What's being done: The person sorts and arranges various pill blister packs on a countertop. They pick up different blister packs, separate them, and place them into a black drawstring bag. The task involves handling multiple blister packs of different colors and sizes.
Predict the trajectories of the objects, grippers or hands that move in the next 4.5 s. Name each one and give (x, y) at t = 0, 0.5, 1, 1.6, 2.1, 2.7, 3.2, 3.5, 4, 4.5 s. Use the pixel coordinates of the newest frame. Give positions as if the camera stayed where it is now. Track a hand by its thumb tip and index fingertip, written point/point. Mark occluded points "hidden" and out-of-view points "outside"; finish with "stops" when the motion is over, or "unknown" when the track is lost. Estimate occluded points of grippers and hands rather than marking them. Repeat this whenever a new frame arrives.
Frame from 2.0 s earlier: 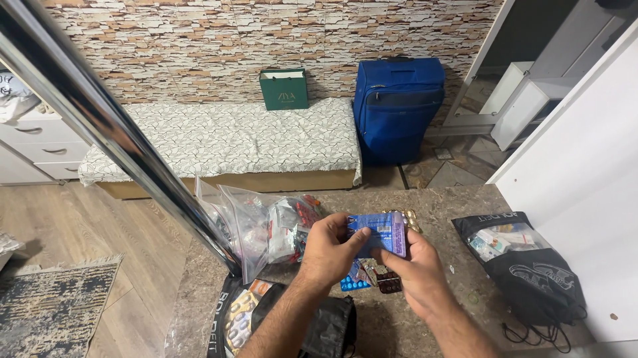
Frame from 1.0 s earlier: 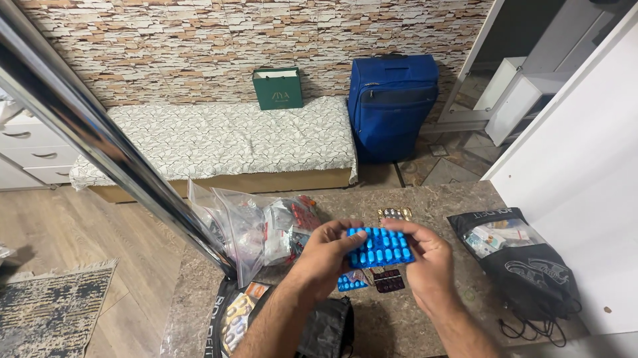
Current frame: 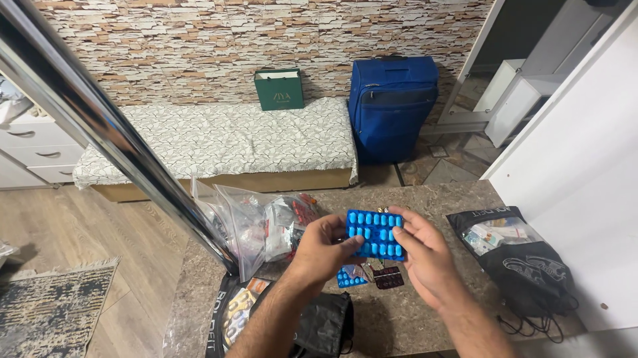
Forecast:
large blue blister pack: (376, 235) (374, 220) (369, 218) (365, 226) (364, 224) (372, 229) (370, 215) (373, 212) (380, 218) (379, 230)
left hand: (362, 236)/(365, 226) (353, 236)/(355, 230) (352, 230)/(357, 230) (356, 233)/(353, 232) (355, 231)/(352, 230) (362, 219)/(361, 218) (347, 197)/(345, 209) (352, 217)/(345, 204) (362, 223)/(360, 212) (356, 220)/(360, 219)
right hand: (397, 229)/(388, 211) (392, 242)/(386, 221) (396, 233)/(382, 226) (394, 226)/(386, 226) (397, 225)/(383, 223) (397, 219)/(389, 216) (386, 230)/(383, 216) (389, 230)/(382, 218) (383, 230)/(386, 212) (384, 233)/(380, 222)

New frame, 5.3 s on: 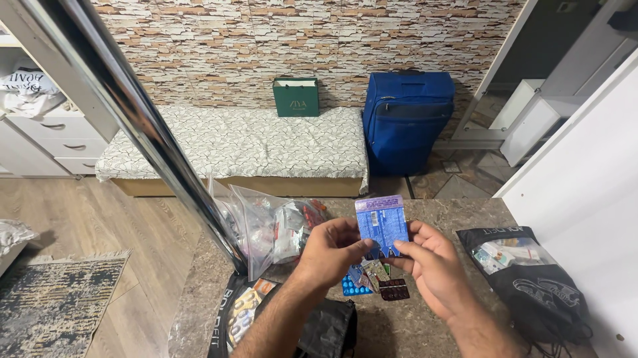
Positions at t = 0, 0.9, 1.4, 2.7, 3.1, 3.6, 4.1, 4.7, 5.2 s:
large blue blister pack: (382, 227) (388, 229) (385, 248) (387, 253) (393, 290) (375, 335) (347, 316) (331, 315) (326, 306)
left hand: (370, 242)/(369, 232) (353, 223)/(367, 237) (351, 238)/(360, 229) (375, 274)/(356, 274) (349, 330)/(332, 298) (328, 337)/(324, 319) (316, 304)/(313, 300) (309, 287)/(310, 309) (319, 292)/(315, 303)
right hand: (398, 240)/(394, 228) (398, 239)/(386, 236) (403, 255)/(397, 241) (399, 246)/(403, 237) (392, 282)/(392, 276) (373, 324)/(368, 318) (344, 309)/(348, 312) (331, 310)/(323, 304) (315, 323)/(313, 305)

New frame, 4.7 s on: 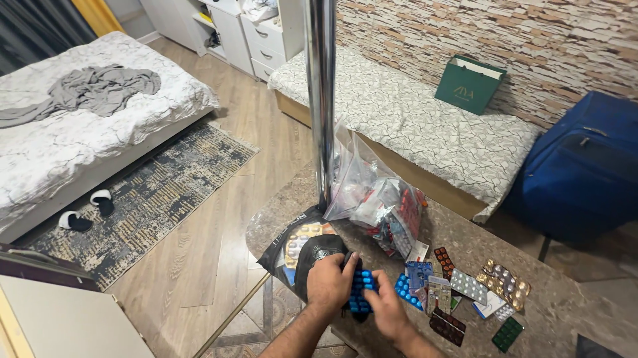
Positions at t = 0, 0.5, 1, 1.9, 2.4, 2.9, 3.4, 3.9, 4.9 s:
dark red blister pack with silver back: (448, 326) (448, 326) (448, 326) (453, 327) (465, 312) (454, 254) (417, 244) (403, 253) (373, 288)
black drawstring bag with blister packs: (313, 260) (312, 257) (316, 260) (319, 271) stops
left hand: (357, 254)/(346, 272) (363, 264)/(354, 271) (370, 273)/(363, 270) (370, 317)/(363, 299) (402, 288)/(386, 287) (430, 280)/(432, 282) (407, 270)/(412, 274) (397, 275)/(392, 282) (366, 302)/(362, 302)
right hand: (363, 288)/(360, 278) (344, 287)/(352, 274) (373, 302)/(370, 295) (441, 345)/(457, 322) (448, 326)/(451, 313) (465, 292)/(473, 277) (423, 288)/(425, 278) (419, 296)/(419, 287) (378, 319)/(384, 308)

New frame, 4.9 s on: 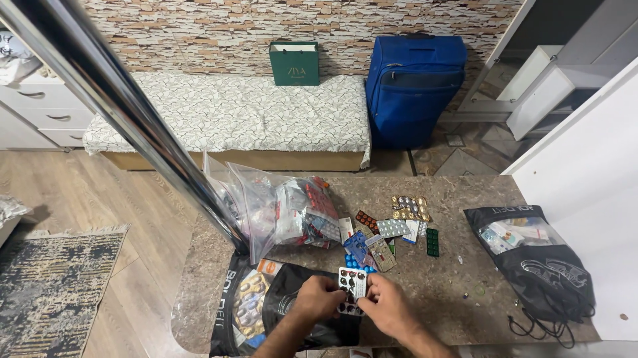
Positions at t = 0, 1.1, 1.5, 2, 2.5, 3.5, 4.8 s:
dark red blister pack with silver back: (352, 291) (351, 292) (353, 294) (350, 282) (352, 281) (356, 277) (364, 303)
left hand: (343, 295)/(339, 297) (348, 286)/(348, 289) (350, 287)/(349, 290) (348, 272)/(345, 274) (345, 274)/(344, 280) (337, 280)/(341, 281) (341, 298)/(343, 297)
right hand: (359, 300)/(358, 288) (366, 293)/(364, 296) (366, 294)/(369, 300) (367, 289)/(363, 290) (370, 295)/(365, 288) (374, 283)/(370, 287) (373, 291)/(363, 275)

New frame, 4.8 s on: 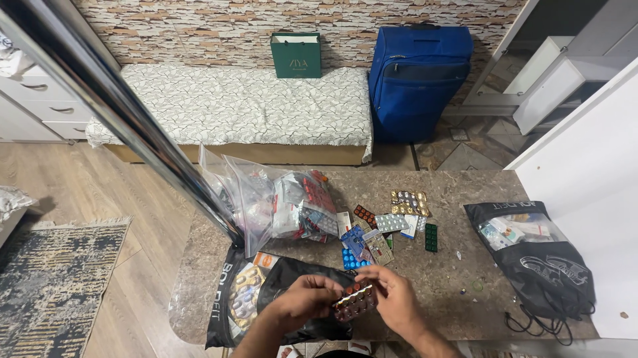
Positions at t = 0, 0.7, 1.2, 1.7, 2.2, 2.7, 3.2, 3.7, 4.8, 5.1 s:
dark red blister pack with silver back: (354, 301) (359, 276) (357, 265) (357, 270) (360, 282) (370, 284) (391, 297) (371, 305) (487, 279) (487, 276)
left hand: (336, 294)/(338, 292) (353, 283)/(350, 276) (335, 276)/(336, 269) (333, 281)/(334, 273) (344, 303)/(342, 299) (352, 293)/(349, 296) (354, 328)/(338, 295) (330, 309)/(331, 297) (351, 300)/(336, 303) (346, 278)/(334, 285)
right hand: (368, 287)/(359, 271) (361, 284)/(357, 276) (368, 290)/(363, 257) (366, 281)/(363, 264) (372, 287)/(363, 270) (375, 285)/(370, 278) (393, 301)/(389, 290) (371, 305)/(358, 291) (476, 297)/(493, 291) (410, 267)/(416, 247)

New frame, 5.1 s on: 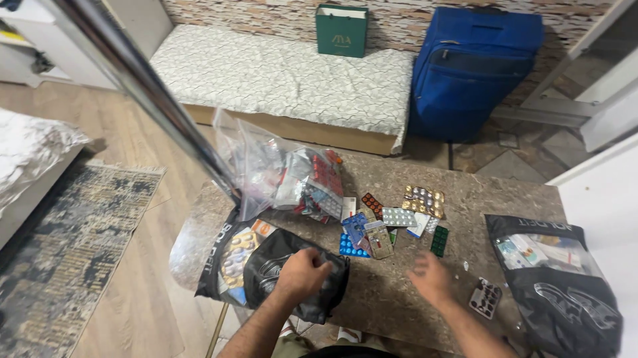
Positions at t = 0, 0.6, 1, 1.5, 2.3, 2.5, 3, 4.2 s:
gold blister pack with white label: (379, 240) (377, 238) (379, 243) (379, 246) (361, 238) (355, 238) (347, 238) (352, 237)
left hand: (329, 265)/(317, 270) (316, 267)/(306, 274) (320, 265)/(310, 271) (342, 254)/(331, 255) (351, 243)/(349, 239) (349, 242)/(347, 241) (342, 236)/(346, 237) (346, 250)/(347, 246)
right hand: (406, 270)/(419, 252) (376, 262)/(378, 239) (382, 256)/(394, 240) (380, 251)/(377, 244) (369, 247)/(370, 235) (367, 246)/(364, 236) (368, 240)/(364, 240) (363, 248)/(365, 241)

